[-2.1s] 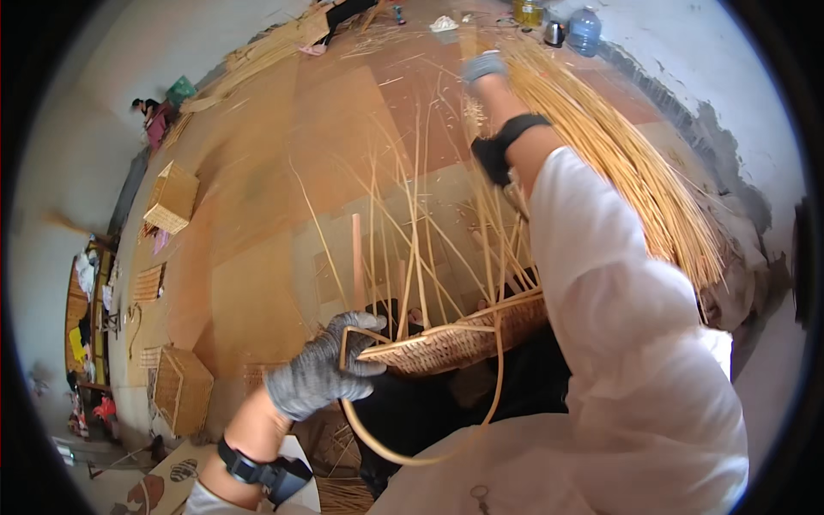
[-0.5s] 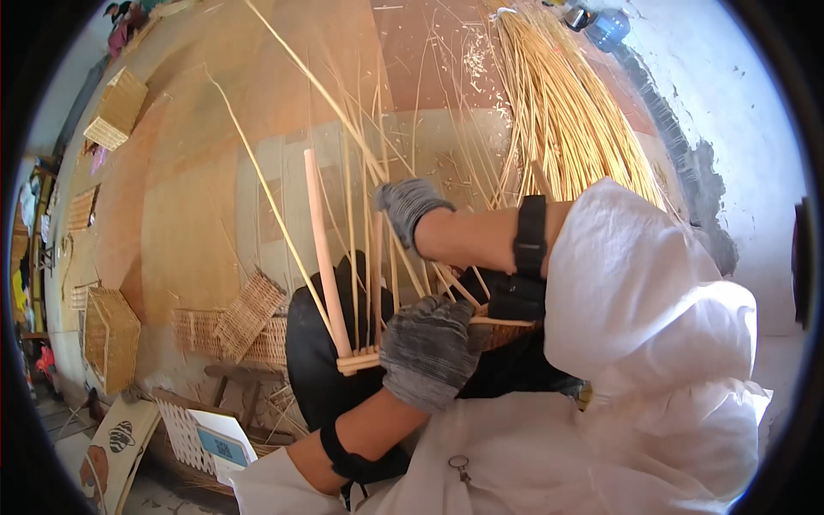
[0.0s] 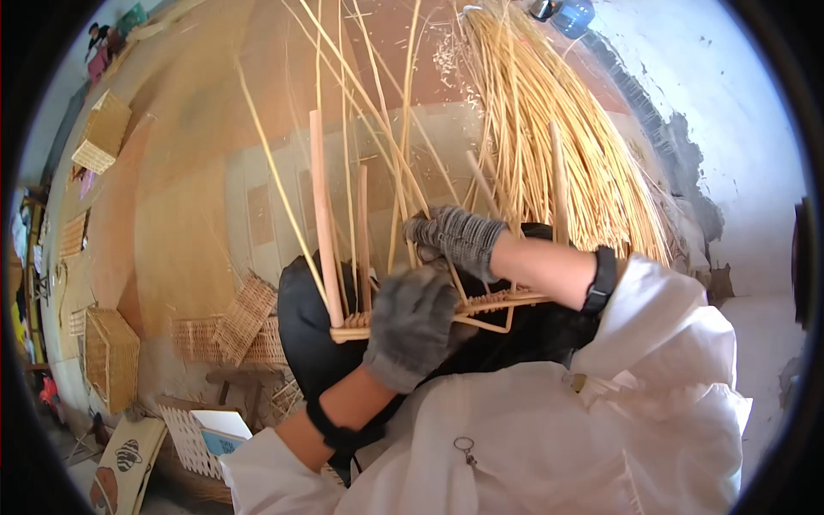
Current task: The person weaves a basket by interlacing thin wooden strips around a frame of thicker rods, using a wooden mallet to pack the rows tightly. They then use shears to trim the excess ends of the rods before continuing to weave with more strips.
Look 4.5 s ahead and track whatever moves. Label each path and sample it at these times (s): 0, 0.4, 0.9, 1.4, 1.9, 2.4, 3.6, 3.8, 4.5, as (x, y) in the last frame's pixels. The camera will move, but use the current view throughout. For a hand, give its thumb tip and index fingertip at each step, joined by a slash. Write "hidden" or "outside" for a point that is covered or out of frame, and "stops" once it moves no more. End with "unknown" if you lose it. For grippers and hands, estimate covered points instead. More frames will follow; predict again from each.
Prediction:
partly woven wicker basket with upright rods: (444, 309) (457, 303) (442, 297) (446, 339) (445, 325) (442, 318) (436, 321) stops
left hand: (477, 326)/(452, 294) (496, 325)/(473, 293) (501, 300)/(478, 269) (387, 352)/(357, 328) (408, 348)/(380, 318) (489, 334)/(477, 300) (522, 315)/(510, 292) (521, 319)/(506, 296) (521, 300)/(493, 289)
right hand: (413, 245)/(423, 253) (490, 241)/(489, 242) (451, 240)/(443, 231) (518, 343)/(518, 319) (501, 347)/(513, 330) (491, 262)/(492, 246) (521, 189)/(513, 207) (494, 193)/(489, 206) (501, 188)/(494, 199)

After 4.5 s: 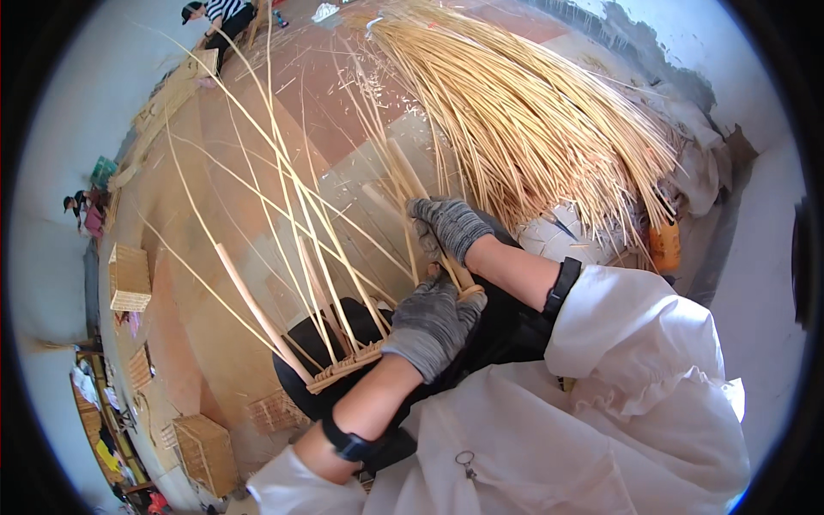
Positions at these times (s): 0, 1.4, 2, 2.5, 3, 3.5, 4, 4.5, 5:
partly woven wicker basket with upright rods: (393, 340) (283, 308) (241, 375) (305, 289) (384, 288) (391, 299) (360, 295) (289, 291) (334, 357)
wooden mallet with black handle: hidden (561, 217) (576, 230) (585, 239) hidden (379, 276) (494, 149) (337, 40) (449, 172)
left hand: (474, 294)/(449, 292) (175, 279)/(187, 287) (171, 366)/(179, 370) (207, 312)/(220, 334) (273, 265)/(271, 283) (282, 265)/(276, 288) (385, 218)/(361, 202) (187, 355)/(227, 305) (302, 395)/(291, 377)
right hand: (409, 201)/(409, 213) (610, 252)/(609, 254) (552, 242)/(549, 239) (587, 241)/(580, 250) unknown

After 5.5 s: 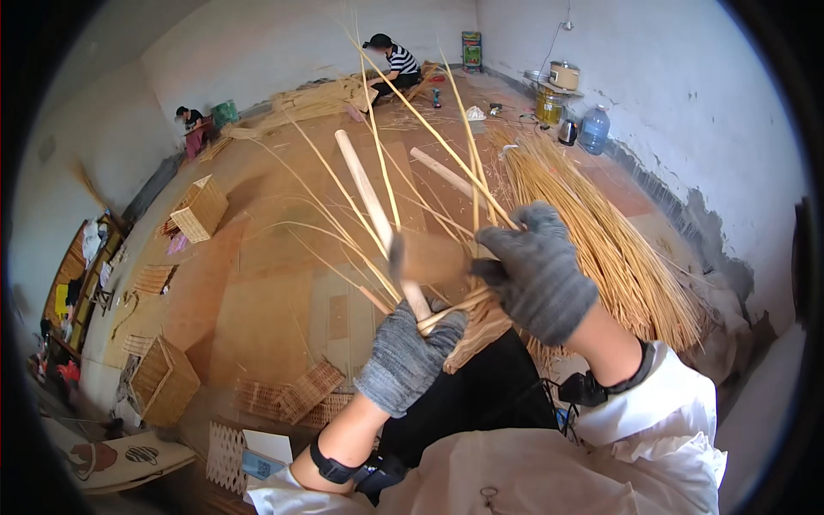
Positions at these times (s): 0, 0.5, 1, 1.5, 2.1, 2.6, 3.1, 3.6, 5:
partly woven wicker basket with upright rods: (474, 319) (454, 329) (458, 328) (463, 320) (457, 312) (468, 284) (466, 290) (462, 295) (460, 308)
wooden mallet with black handle: (444, 261) (420, 246) (420, 250) (475, 258) (444, 200) (492, 123) (482, 177) (468, 239) (548, 165)
left hand: (454, 317)/(438, 312) (363, 259)/(393, 258) (386, 260)/(385, 259) (422, 272)/(423, 222) (382, 294)/(393, 240) (373, 284)/(390, 239) (366, 292)/(386, 247) (358, 299)/(378, 254) (428, 381)/(401, 336)
right hand: (480, 270)/(483, 238) (450, 265)/(465, 262) (454, 268)/(454, 257) (481, 266)/(482, 243) (446, 223)/(460, 223) (573, 122)/(561, 145) (571, 127)/(557, 117) (551, 145)/(535, 108) (533, 203)/(520, 209)

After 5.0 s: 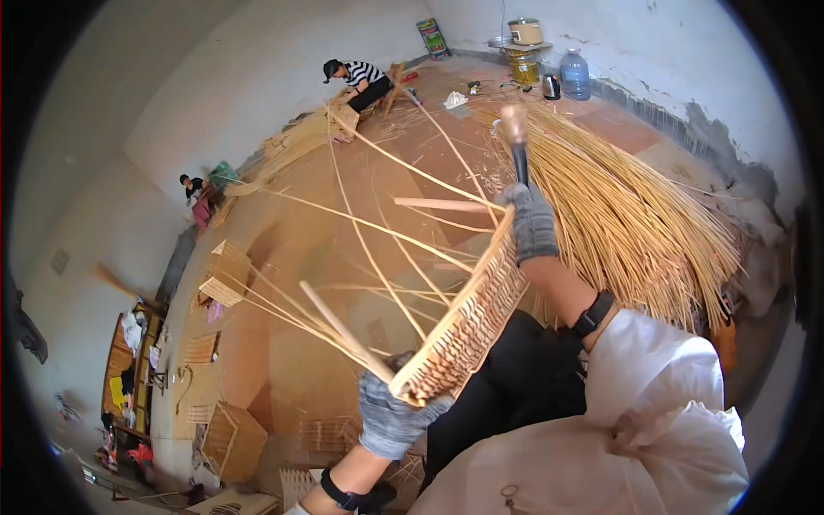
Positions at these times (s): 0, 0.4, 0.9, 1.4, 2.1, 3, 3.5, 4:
partly woven wicker basket with upright rods: (463, 322) (484, 348) (492, 366) (458, 342) (451, 343) (443, 316) (435, 316) (444, 284)
wooden mallet with black handle: (518, 142) (567, 183) (554, 185) (597, 62) (462, 409) hidden hidden hidden
left hand: (448, 401)/(413, 364) (484, 292)/(497, 267) (402, 327)/(406, 359) (378, 303)/(366, 319) (375, 298)/(364, 320) (411, 330)/(408, 305) (340, 351)/(359, 339) (349, 340)/(361, 309)
right hand: (515, 187)/(504, 198) (543, 222)/(536, 225) (533, 229)/(527, 234) (602, 114)/(589, 116) (524, 379)/(526, 371) (547, 304)/(545, 294) (539, 246)/(528, 247) (512, 174)/(513, 195)

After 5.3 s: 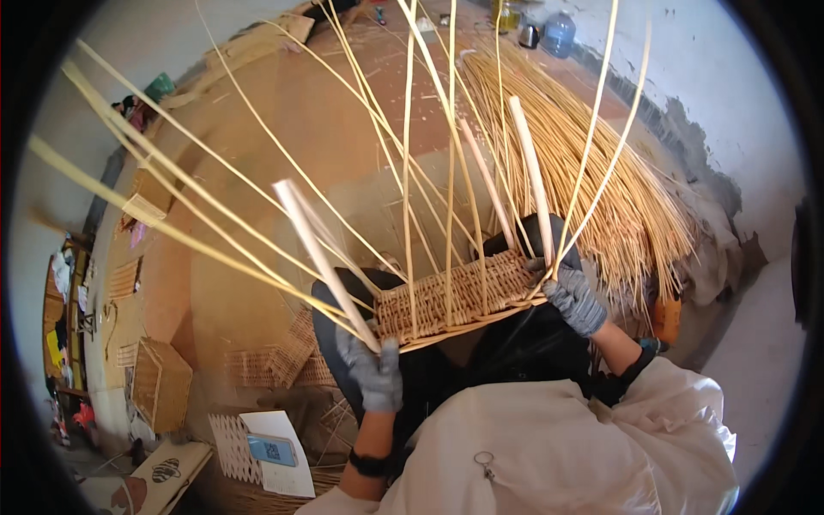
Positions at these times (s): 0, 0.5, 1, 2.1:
left hand: (387, 340)/(354, 323) (394, 312)/(405, 299) (403, 327)/(419, 316) (519, 292)/(491, 273)
right hand: (546, 278)/(538, 271) (543, 284)/(537, 271) (540, 227)/(549, 204) (471, 216)/(471, 220)

